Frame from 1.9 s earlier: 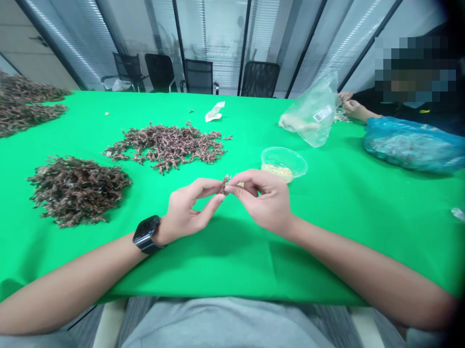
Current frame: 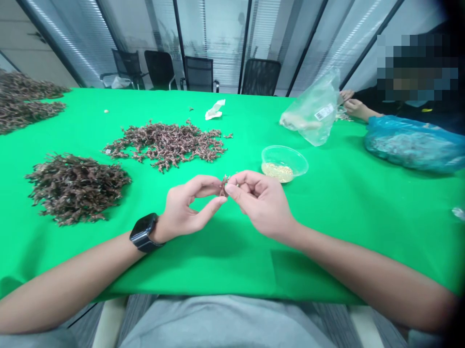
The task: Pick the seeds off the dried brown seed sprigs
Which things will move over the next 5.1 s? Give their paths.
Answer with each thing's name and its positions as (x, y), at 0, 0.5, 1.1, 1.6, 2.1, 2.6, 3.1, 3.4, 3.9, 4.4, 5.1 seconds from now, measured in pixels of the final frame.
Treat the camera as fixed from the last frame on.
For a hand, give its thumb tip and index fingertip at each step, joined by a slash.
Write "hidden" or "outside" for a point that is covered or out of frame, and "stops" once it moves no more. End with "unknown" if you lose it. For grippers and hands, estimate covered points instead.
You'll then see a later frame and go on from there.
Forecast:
right hand: (225, 188)/(229, 193) (224, 187)/(228, 190) (228, 188)/(227, 186) (230, 190)/(227, 187) (226, 190)/(232, 196) (225, 191)/(232, 194) (230, 188)/(229, 188) (231, 195)/(227, 193) (220, 192)/(228, 198) (221, 192)/(226, 190) (238, 195)/(226, 197)

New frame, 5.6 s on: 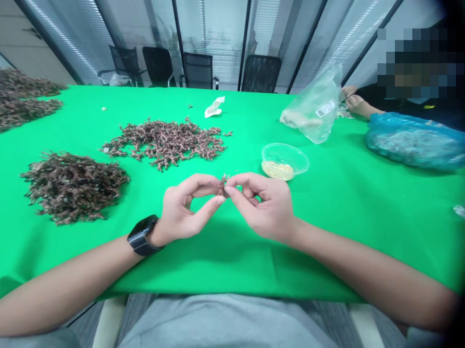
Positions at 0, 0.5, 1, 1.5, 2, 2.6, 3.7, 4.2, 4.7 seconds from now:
dried brown seed sprig: (222, 188) (222, 185) (217, 174) (224, 181) stops
left hand: (223, 203)/(217, 185) (224, 200)/(222, 186) (221, 186)/(216, 175) (225, 188)/(220, 181) (227, 190)/(223, 183) (224, 197)/(224, 183) stops
right hand: (229, 190)/(226, 193) (225, 186)/(228, 189) (229, 171)/(230, 176) (232, 186)/(228, 182) (232, 189)/(227, 186) (224, 186)/(230, 188) (231, 186)/(228, 186) (223, 187)/(230, 192) (229, 190)/(227, 189)

